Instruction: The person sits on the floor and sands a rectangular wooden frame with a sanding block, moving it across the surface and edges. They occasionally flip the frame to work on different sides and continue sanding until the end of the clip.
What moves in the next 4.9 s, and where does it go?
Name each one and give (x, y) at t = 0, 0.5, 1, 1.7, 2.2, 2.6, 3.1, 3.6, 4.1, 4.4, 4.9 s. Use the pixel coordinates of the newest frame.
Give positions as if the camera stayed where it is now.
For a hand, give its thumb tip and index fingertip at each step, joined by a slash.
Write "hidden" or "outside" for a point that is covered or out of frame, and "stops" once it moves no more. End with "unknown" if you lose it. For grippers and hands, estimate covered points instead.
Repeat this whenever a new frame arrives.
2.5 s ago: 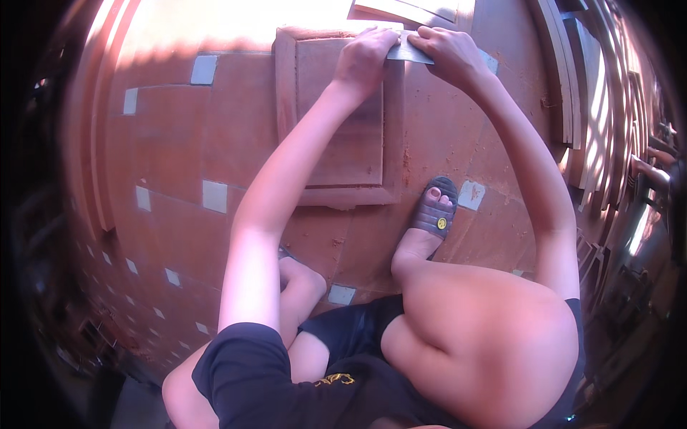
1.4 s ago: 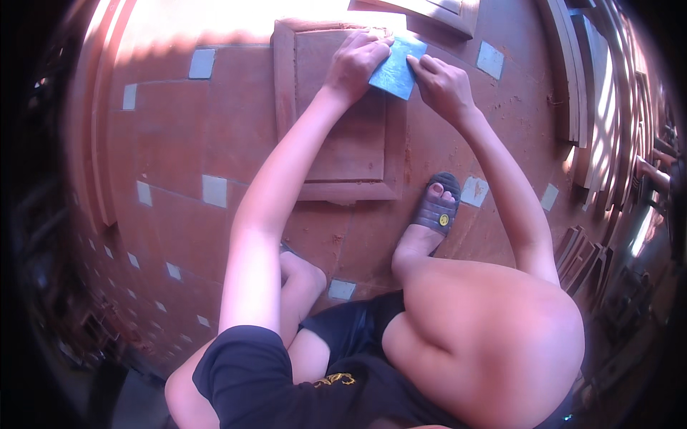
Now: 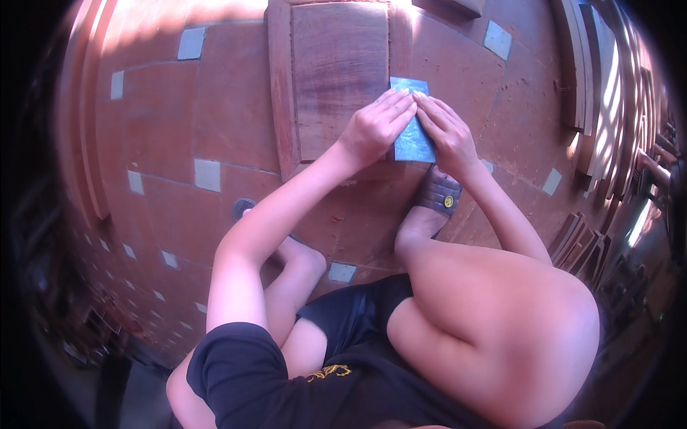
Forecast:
flat blue-grey metal scraper: (412, 119) (414, 187) (435, 81) (447, 143) (470, 40) outside (307, 29) outside (287, 86) (284, 77) (289, 126)
left hand: (402, 121)/(413, 103) (386, 196)/(400, 170) (362, 189)/(375, 148) (386, 175)/(393, 132) (301, 59)/(320, 41) (263, 71)/(263, 50) (255, 50)/(252, 37) (234, 7)/(236, 2) (243, 20)/(248, 18) outside (199, 281)/(175, 262)
right hand: (426, 129)/(416, 106) (426, 194)/(416, 172) (436, 85)/(423, 62) (448, 156)/(441, 131) (459, 38)/(441, 17) outside (320, 30)/(299, 15) outside (298, 76)/(275, 70) (296, 70)/(266, 64) (298, 109)/(275, 102)

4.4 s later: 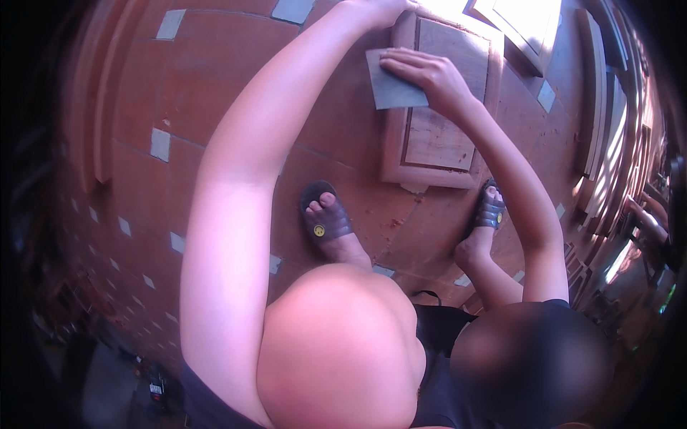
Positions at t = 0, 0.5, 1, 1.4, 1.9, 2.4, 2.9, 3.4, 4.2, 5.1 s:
flat blue-grey metal scraper: (396, 78) (388, 126) (405, 131) (400, 63) (407, 62) (405, 54) (402, 45) (420, 106) (387, 89) (386, 5)
left hand: outside (306, 275)/(274, 249) (294, 259)/(298, 229) (310, 257)/(318, 233) (320, 259)/(323, 239) (333, 259)/(324, 240) outside (370, 127)/(379, 110) (430, 144)/(407, 104) (434, 143)/(413, 95)
right hand: (407, 76)/(384, 60) (400, 113)/(381, 98) (416, 120)/(397, 102) (410, 64)/(395, 44) (417, 65)/(402, 46) (416, 59)/(401, 41) (413, 50)/(397, 33) (420, 101)/(406, 85) (404, 80)/(388, 69) (400, 15)/(386, 11)

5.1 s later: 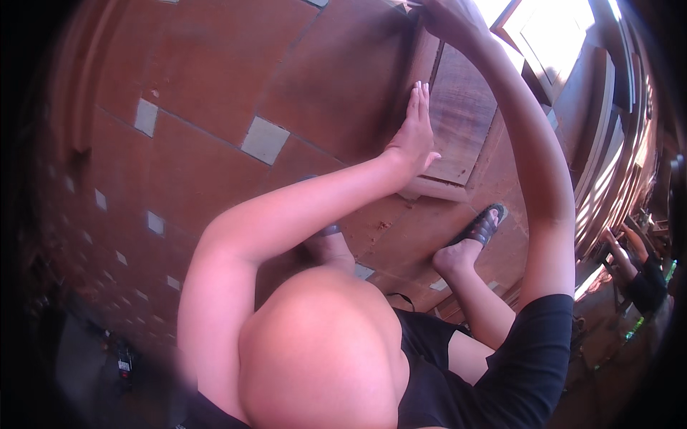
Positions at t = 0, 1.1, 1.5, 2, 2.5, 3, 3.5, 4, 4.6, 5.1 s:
flat blue-grey metal scraper: (411, 4) (396, 48) (427, 12) (448, 11) (452, 11) (444, 23) (441, 41) (415, 41) (438, 68) (422, 4)
right hand: (424, 17)/(410, 11) (422, 48)/(410, 40) (436, 26)/(420, 14) (446, 15)/(438, 1) (442, 18)/outside (436, 34)/(424, 15) (429, 47)/(420, 33) (429, 52)/(412, 32) (436, 65)/(426, 47) outside

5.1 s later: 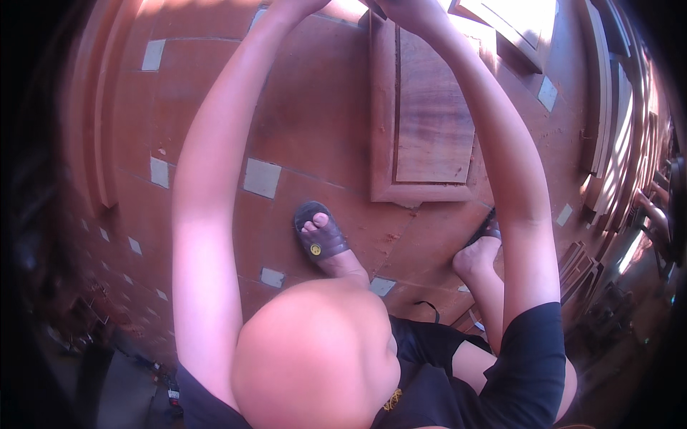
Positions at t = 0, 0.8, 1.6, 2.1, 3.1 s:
flat blue-grey metal scraper: (375, 8) (502, 16) (535, 68) (503, 91) (619, 165)
left hand: outside (412, 97)/(390, 58) (418, 107)/(390, 58) (422, 117)/(392, 61) (573, 149)/(583, 102)
right hand: outside (477, 11)/(476, 24) (522, 58)/(523, 58) (503, 92)/(501, 73) (608, 181)/(598, 165)

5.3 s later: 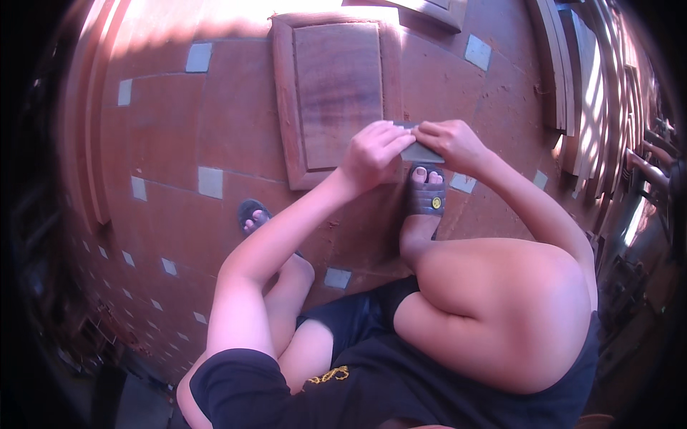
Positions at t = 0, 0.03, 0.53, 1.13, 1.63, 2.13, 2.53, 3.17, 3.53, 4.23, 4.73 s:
flat blue-grey metal scraper: (418, 144) (420, 126) (408, 113) (392, 19) (392, 121) (408, 57) (400, 106) (406, 66) (403, 110) (401, 127) (408, 62)
left hand: (396, 140)/(412, 128) (398, 129)/(414, 117) (391, 109)/(395, 104) (392, 26)/(391, 19) (383, 125)/(384, 117) (392, 51)/(397, 45) (386, 113)/(388, 107) (389, 71)/(391, 67) (391, 116)/(393, 113) (390, 137)/(390, 132) (392, 66)/(393, 60)
right hand: (428, 142)/(414, 127) (429, 131)/(415, 117) (419, 107)/(409, 93) (405, 37)/(410, 32) (408, 119)/(408, 113) (420, 66)/(412, 55) (408, 100)/(402, 91) (410, 58)/(404, 44) (417, 110)/(406, 95) (418, 130)/(404, 113) (423, 52)/(409, 41)

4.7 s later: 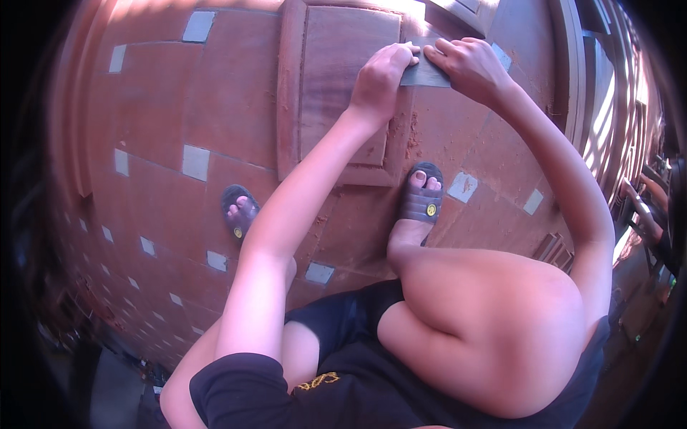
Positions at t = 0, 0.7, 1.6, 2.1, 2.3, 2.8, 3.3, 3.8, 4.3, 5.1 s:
flat blue-grey metal scraper: (425, 64) (441, 121) (413, 191) (427, 74) (413, 154) (433, 153) (406, 150) (427, 111) (411, 93) (417, 20)
left hand: (409, 67)/(411, 60) (412, 113)/(421, 109) (401, 193)/(399, 192) (405, 66)/(414, 63) (402, 155)/(402, 152) (407, 146)/(412, 146) (393, 153)/(392, 154) (403, 104)/(407, 103) (391, 93)/(407, 81) (386, 6)/(389, 3)
right hand: (441, 56)/(429, 42) (448, 123)/(432, 100) (432, 194)/(418, 173) (444, 72)/(431, 52) (433, 153)/(420, 133) (443, 159)/(432, 140) (429, 146)/(419, 132) (447, 118)/(436, 101) (430, 108)/(418, 86) (424, 42)/(419, 23)

